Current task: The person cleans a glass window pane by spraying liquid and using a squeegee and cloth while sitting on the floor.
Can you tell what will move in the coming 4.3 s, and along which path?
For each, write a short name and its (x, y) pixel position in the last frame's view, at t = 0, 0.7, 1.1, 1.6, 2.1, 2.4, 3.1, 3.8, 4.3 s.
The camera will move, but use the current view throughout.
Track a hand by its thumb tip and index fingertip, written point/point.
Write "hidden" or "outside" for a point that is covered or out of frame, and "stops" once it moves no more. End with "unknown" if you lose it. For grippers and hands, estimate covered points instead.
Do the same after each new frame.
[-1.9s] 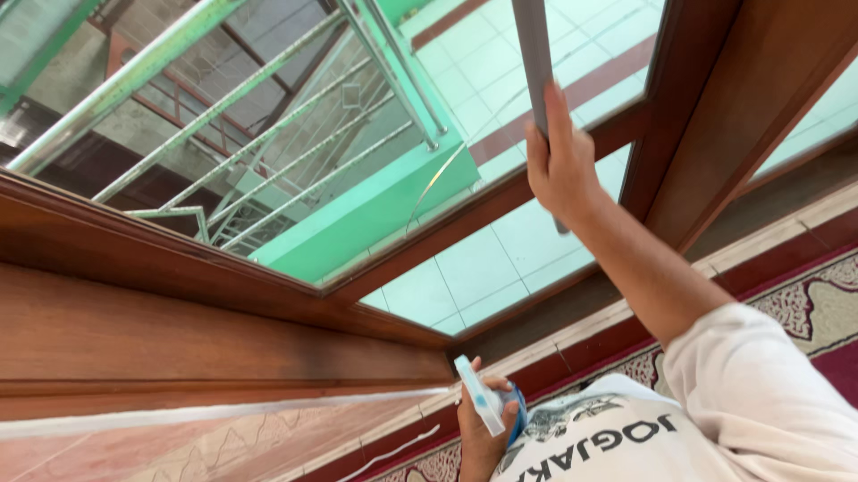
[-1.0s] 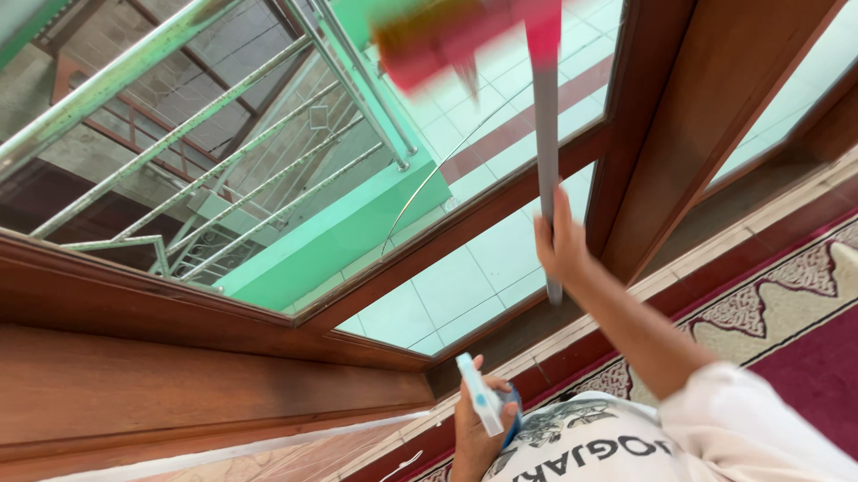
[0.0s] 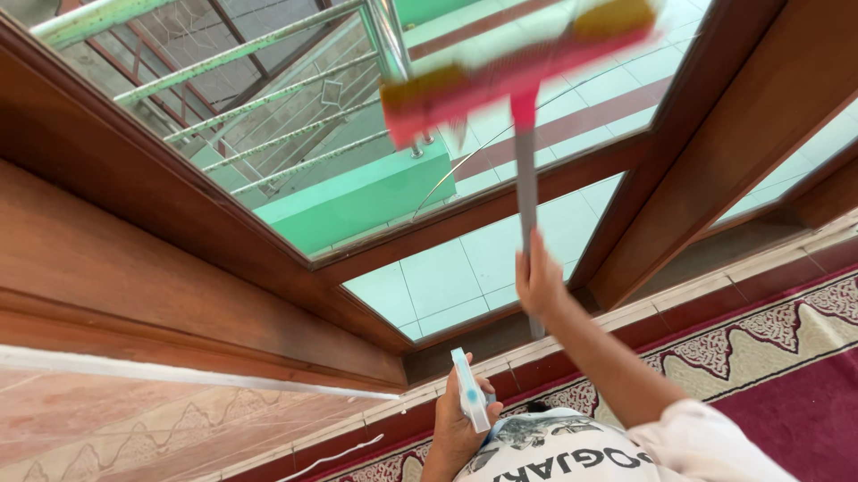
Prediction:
pink squeegee with yellow sponge and grey handle: (524, 145) (558, 122) (586, 33) (536, 177) (581, 59) (545, 152) (486, 211) (420, 244) (360, 202)
blue spray bottle with white nozzle: (475, 396) (467, 396) (482, 393) (474, 390) (476, 390) (476, 391) (471, 394) (443, 412) (441, 412)
left hand: (502, 401)/(468, 354) (494, 402)/(463, 356) (509, 402)/(480, 350) (501, 401)/(467, 348) (502, 401)/(470, 350) (504, 404)/(472, 352) (499, 406)/(467, 354) (469, 419)/(435, 369) (467, 422)/(435, 370)
right hand: (517, 252)/(535, 223) (530, 234)/(552, 201) (549, 172)/(581, 135) (526, 272)/(545, 244) (538, 199)/(569, 165) (526, 259)/(546, 229) (498, 293)/(509, 263) (444, 329)/(445, 300) (409, 292)/(407, 266)

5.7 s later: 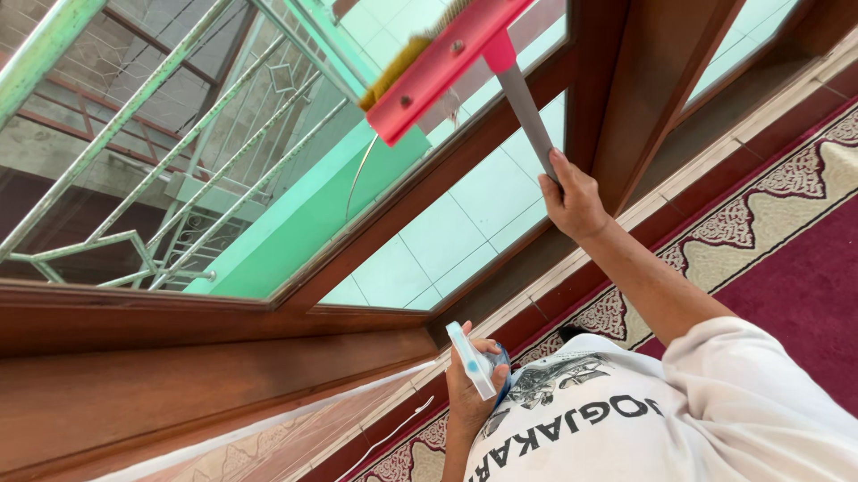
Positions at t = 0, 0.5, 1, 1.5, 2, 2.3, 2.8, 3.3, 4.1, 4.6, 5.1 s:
pink squeegee with yellow sponge and grey handle: (511, 80) (515, 127) (569, 178) (564, 206) (512, 148) (506, 147) (469, 194) (455, 219) (463, 125) (509, 159) (483, 175)
blue spray bottle with white nozzle: (484, 366) (505, 344) (525, 231) (517, 278) (502, 319) (506, 315) (501, 322) (502, 322) (512, 321) (506, 330) (514, 331)
left hand: (507, 362)/(472, 323) (523, 339)/(488, 307) (556, 226)/(515, 194) (557, 297)/(519, 234) (529, 331)/(491, 276) (535, 325)/(498, 275) (526, 330)/(489, 283) (530, 330)/(493, 286) (537, 327)/(503, 282) (531, 331)/(494, 291) (541, 338)/(510, 295)
right hand: (544, 179)/(555, 152) (549, 201)/(556, 176) (610, 243)/(611, 219) (606, 252)/(607, 227) (547, 212)/(549, 196) (540, 217)/(540, 197) (519, 251)/(515, 228) (502, 263)/(497, 248) (506, 196)/(510, 173) (538, 229)/(544, 203) (521, 242)/(522, 221)

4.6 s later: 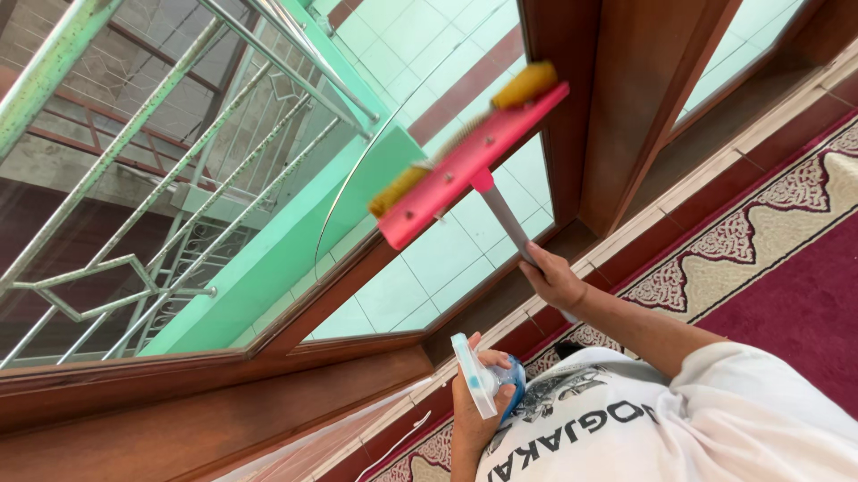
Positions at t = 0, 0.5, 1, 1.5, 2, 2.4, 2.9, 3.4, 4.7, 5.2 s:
pink squeegee with yellow sponge and grey handle: (492, 197) (467, 213) (343, 55) (397, 100) (426, 143) outside (460, 84) (431, 162) (323, 109) (197, 34)
blue spray bottle with white nozzle: (489, 379) (497, 381) (485, 389) (480, 391) (475, 386) (474, 386) (472, 391) (468, 391) (456, 404) (453, 413)
left hand: (513, 382)/(479, 336) (523, 389)/(494, 341) (510, 396)/(478, 343) (504, 400)/(470, 347) (499, 396)/(468, 340) (496, 395)/(467, 341) (498, 402)/(468, 345) (494, 408)/(460, 349) (485, 422)/(452, 358) (480, 430)/(448, 366)
right hand: (525, 266)/(528, 242) (508, 279)/(507, 259) (417, 193)/(423, 158) (450, 216)/(450, 183) (461, 246)/(463, 214) (449, 139)/(461, 88) (486, 209)/(495, 171) (460, 266)/(463, 229) (392, 236)/(385, 201) (325, 209)/(311, 166)

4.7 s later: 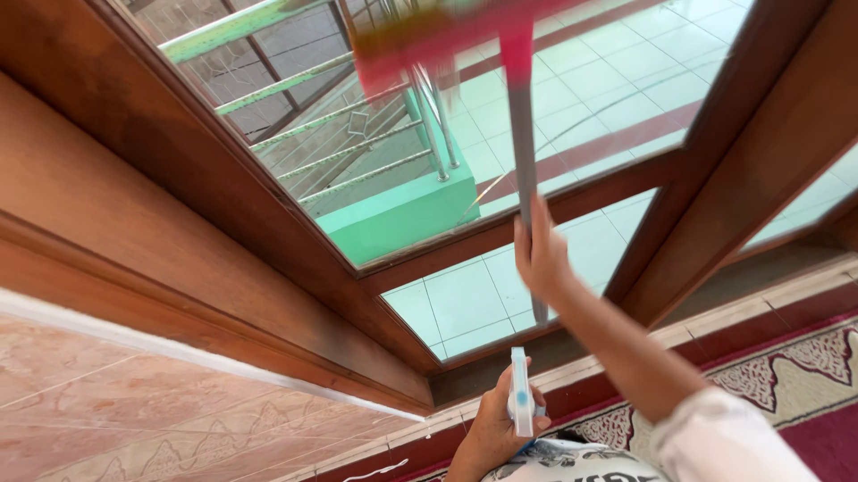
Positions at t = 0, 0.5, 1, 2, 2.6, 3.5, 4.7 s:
pink squeegee with yellow sponge and grey handle: (520, 107) (494, 19) (501, 225) (459, 246) (548, 203) (615, 240) (592, 119)
blue spray bottle with white nozzle: (523, 399) (515, 408) (509, 410) (526, 420) (532, 409) (542, 404) (541, 410)
left hand: (550, 423)/(529, 356) (541, 430)/(520, 365) (531, 428)/(510, 368) (554, 446)/(527, 381) (560, 423)/(529, 365) (567, 411)/(535, 364) (566, 424)/(536, 368)
right hand: (520, 227)/(538, 191) (493, 179)/(519, 134) (504, 310)/(517, 280) (509, 327)/(504, 297) (559, 294)/(575, 260) (612, 316)/(627, 286) (583, 237)/(607, 201)

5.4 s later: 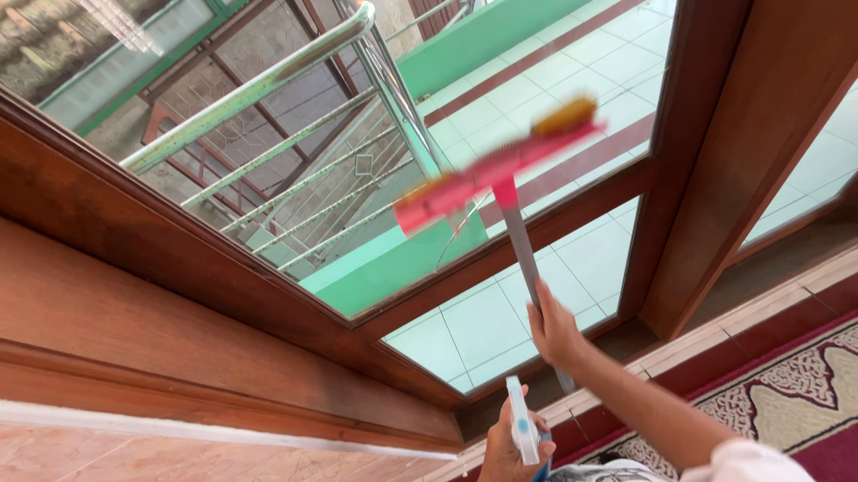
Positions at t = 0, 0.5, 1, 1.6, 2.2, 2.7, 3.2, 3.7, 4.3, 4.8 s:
pink squeegee with yellow sponge and grey handle: (513, 218) (469, 147) (442, 132) (456, 307) (667, 226) (634, 84) (625, 173) (609, 210) (771, 319) (808, 417)
blue spray bottle with white nozzle: (527, 428) (523, 427) (524, 434) (535, 430) (646, 408) (661, 416) (632, 450) (661, 469) (709, 464) (731, 472)
left hand: (549, 439)/(520, 386) (551, 441)/(521, 383) (549, 454)/(523, 392) (563, 449)/(533, 389) (679, 423)/(641, 362) (701, 428)/(651, 376) (670, 463)/(619, 405) outside/(652, 427) (736, 456)/(682, 424) (761, 466)/(720, 434)
right hand: (527, 306)/(535, 274) (493, 254)/(500, 218) (472, 245)/(481, 209) (522, 360)/(511, 341) (696, 309)/(694, 296) (611, 196)/(637, 157) (627, 268)/(638, 236) (648, 300)/(660, 270) (827, 403)/(833, 379) outside

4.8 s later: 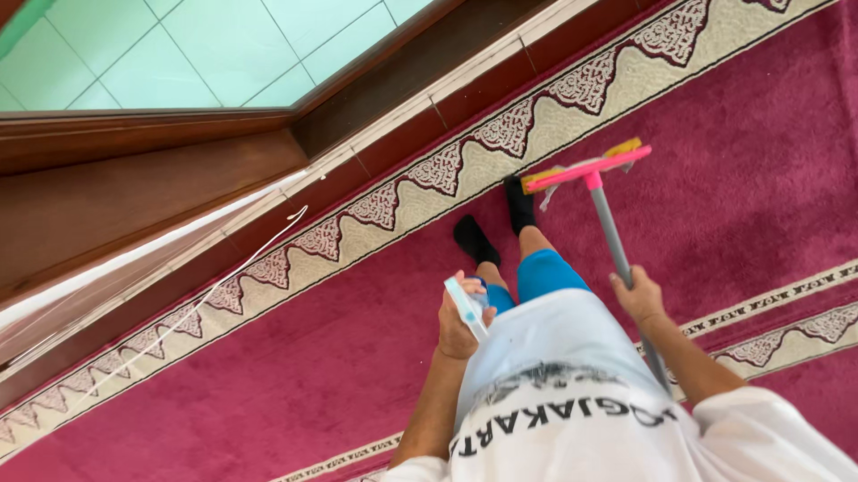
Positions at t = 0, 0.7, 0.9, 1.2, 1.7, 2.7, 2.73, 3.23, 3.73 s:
pink squeegee with yellow sponge and grey handle: (599, 201) (560, 117) (552, 137) (563, 221) (556, 199) (542, 151) (538, 161) (479, 165) (395, 121)
blue spray bottle with white nozzle: (469, 309) (410, 241) (396, 239) (387, 268) (427, 244) (405, 205) (408, 206) (445, 199) (441, 245)
left hand: (496, 307)/(463, 282) (428, 245)/(397, 219) (417, 244)/(383, 215) (398, 247)/(365, 219) (431, 248)/(415, 219) (414, 200)/(395, 175) (418, 201)/(399, 178) (454, 198)/(438, 180) (417, 238)/(405, 227)
right hand: (606, 269)/(622, 268) (540, 171)/(555, 173) (529, 184)/(546, 176) (531, 184)/(546, 177) (520, 179)/(534, 174) (530, 204)/(540, 201) (528, 206)/(539, 203) (495, 205)/(501, 195) (432, 179)/(434, 164)

